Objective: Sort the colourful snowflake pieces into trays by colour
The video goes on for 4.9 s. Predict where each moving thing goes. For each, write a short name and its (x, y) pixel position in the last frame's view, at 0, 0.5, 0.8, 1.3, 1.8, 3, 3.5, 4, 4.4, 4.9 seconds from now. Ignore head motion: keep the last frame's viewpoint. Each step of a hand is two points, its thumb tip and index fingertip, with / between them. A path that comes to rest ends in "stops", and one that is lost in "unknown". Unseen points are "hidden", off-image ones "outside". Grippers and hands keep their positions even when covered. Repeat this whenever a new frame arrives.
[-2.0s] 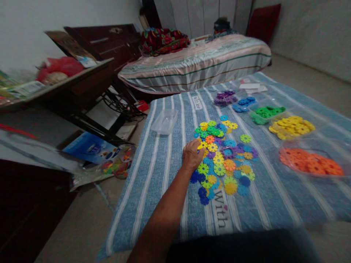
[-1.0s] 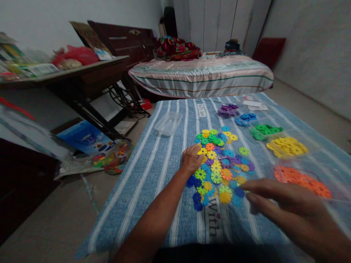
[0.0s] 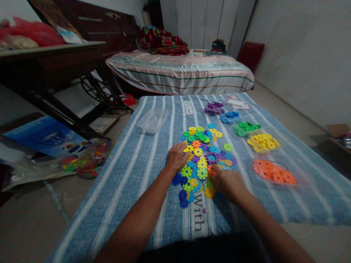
orange snowflake piece: (211, 170) (212, 169) (234, 159) hidden hidden hidden hidden hidden hidden hidden
orange snowflake piece: (196, 144) (196, 144) (196, 144) (196, 144) (196, 144) (194, 142) (229, 147) hidden hidden hidden
right hand: (212, 175)/(214, 170) (213, 170)/(216, 174) (238, 160)/(236, 162) (241, 162)/(240, 163) (203, 148)/(203, 151) (196, 145)/(198, 148) (236, 149)/(235, 156) (236, 167)/(233, 166) (222, 159)/(224, 153) (219, 161)/(221, 157)

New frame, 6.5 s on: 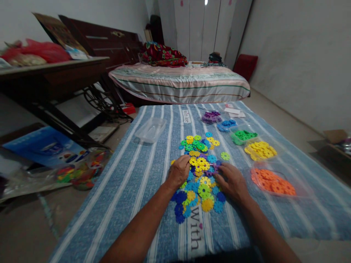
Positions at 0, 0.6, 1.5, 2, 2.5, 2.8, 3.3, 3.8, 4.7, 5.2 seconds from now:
green snowflake piece: (202, 148) (202, 148) (202, 148) (202, 148) (202, 148) (202, 148) (202, 148) (201, 146) (198, 145) (193, 146)
left hand: (188, 163)/(193, 161) (180, 160)/(184, 158) (210, 185)/(209, 188) (199, 172)/(199, 178) (176, 156)/(178, 156) (180, 155)/(180, 155) (166, 153)/(167, 154) stops
right hand: (216, 174)/(217, 168) (217, 174)/(217, 169) (217, 174)/(217, 169) (217, 174)/(217, 169) (218, 174)/(217, 169) (218, 174)/(217, 169) (205, 156)/(204, 155) (200, 147)/(199, 150) (198, 145)/(198, 145) (194, 147)/(194, 149)

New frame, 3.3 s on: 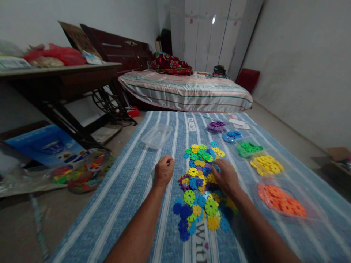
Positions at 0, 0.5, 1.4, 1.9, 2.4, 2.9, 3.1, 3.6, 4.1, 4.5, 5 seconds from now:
green snowflake piece: (207, 156) (206, 155) (204, 154) (199, 154) hidden hidden hidden hidden hidden hidden hidden
green snowflake piece: hidden hidden hidden hidden hidden hidden hidden hidden (203, 163) (203, 164) (242, 144)
right hand: (212, 167)/(211, 165) (206, 157)/(205, 159) (205, 154)/(204, 154) (199, 155)/(199, 158) (219, 146)/(217, 149) (211, 158)/(210, 155) (203, 164)/(203, 160) (205, 161)/(206, 164) (206, 166)/(206, 166) (206, 164)/(206, 167) (239, 143)/(240, 142)

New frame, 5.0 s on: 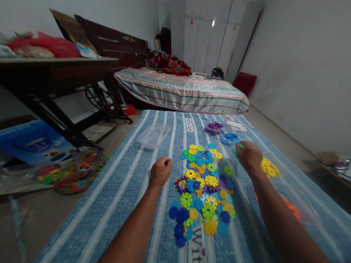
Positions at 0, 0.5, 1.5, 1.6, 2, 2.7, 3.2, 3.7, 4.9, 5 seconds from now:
right hand: (237, 145)/(238, 144) (199, 165)/(201, 167) (202, 165)/(198, 163) (202, 166)/(198, 163) (200, 165)/(200, 167) (242, 141)/(242, 141) (188, 161)/(193, 160) (194, 160)/(194, 163) (186, 156)/(185, 155) (186, 156)/(185, 156)

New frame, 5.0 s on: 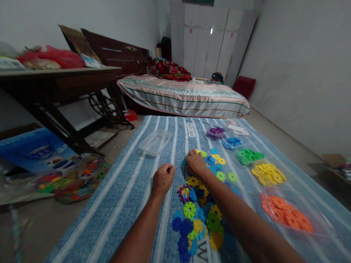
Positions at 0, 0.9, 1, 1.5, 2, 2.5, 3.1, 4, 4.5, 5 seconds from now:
yellow snowflake piece: hidden hidden hidden hidden hidden hidden (198, 166) (197, 164) (199, 157) hidden
left hand: (172, 168)/(174, 169) (172, 167)/(174, 168) (172, 167)/(173, 168) (173, 167)/(173, 168) (183, 168)/(184, 166) (193, 173)/(195, 168) (194, 177)/(200, 176) (196, 167)/(194, 166) (196, 156)/(193, 158) (256, 148)/(253, 148)
right hand: (189, 162)/(188, 162) (235, 157)/(234, 154) (230, 165)/(229, 162) (221, 169)/(216, 168) (221, 168)/(214, 175) (225, 163)/(222, 171) stops

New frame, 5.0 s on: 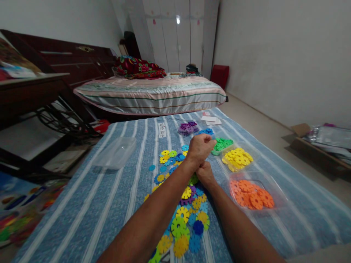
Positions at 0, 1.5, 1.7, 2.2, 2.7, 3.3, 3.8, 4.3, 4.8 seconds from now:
yellow snowflake piece: hidden hidden hidden (178, 186) (227, 154) hidden hidden hidden hidden
yellow snowflake piece: (186, 193) (186, 193) (186, 193) (186, 193) (186, 193) (186, 193) (186, 193) (182, 188) (181, 186)
left hand: (216, 142)/(213, 141) (182, 192)/(184, 192) (183, 191)/(185, 191) (179, 184)/(176, 190) (223, 147)/(222, 154) (180, 185)/(180, 186) (184, 189)/(181, 190) (182, 194)/(181, 186) (182, 184)/(178, 185)
right hand: (190, 164)/(191, 171) (190, 162)/(190, 170) (189, 162)/(189, 169) (190, 162)/(189, 170) (190, 162)/(189, 160) (190, 162)/(190, 170) stops

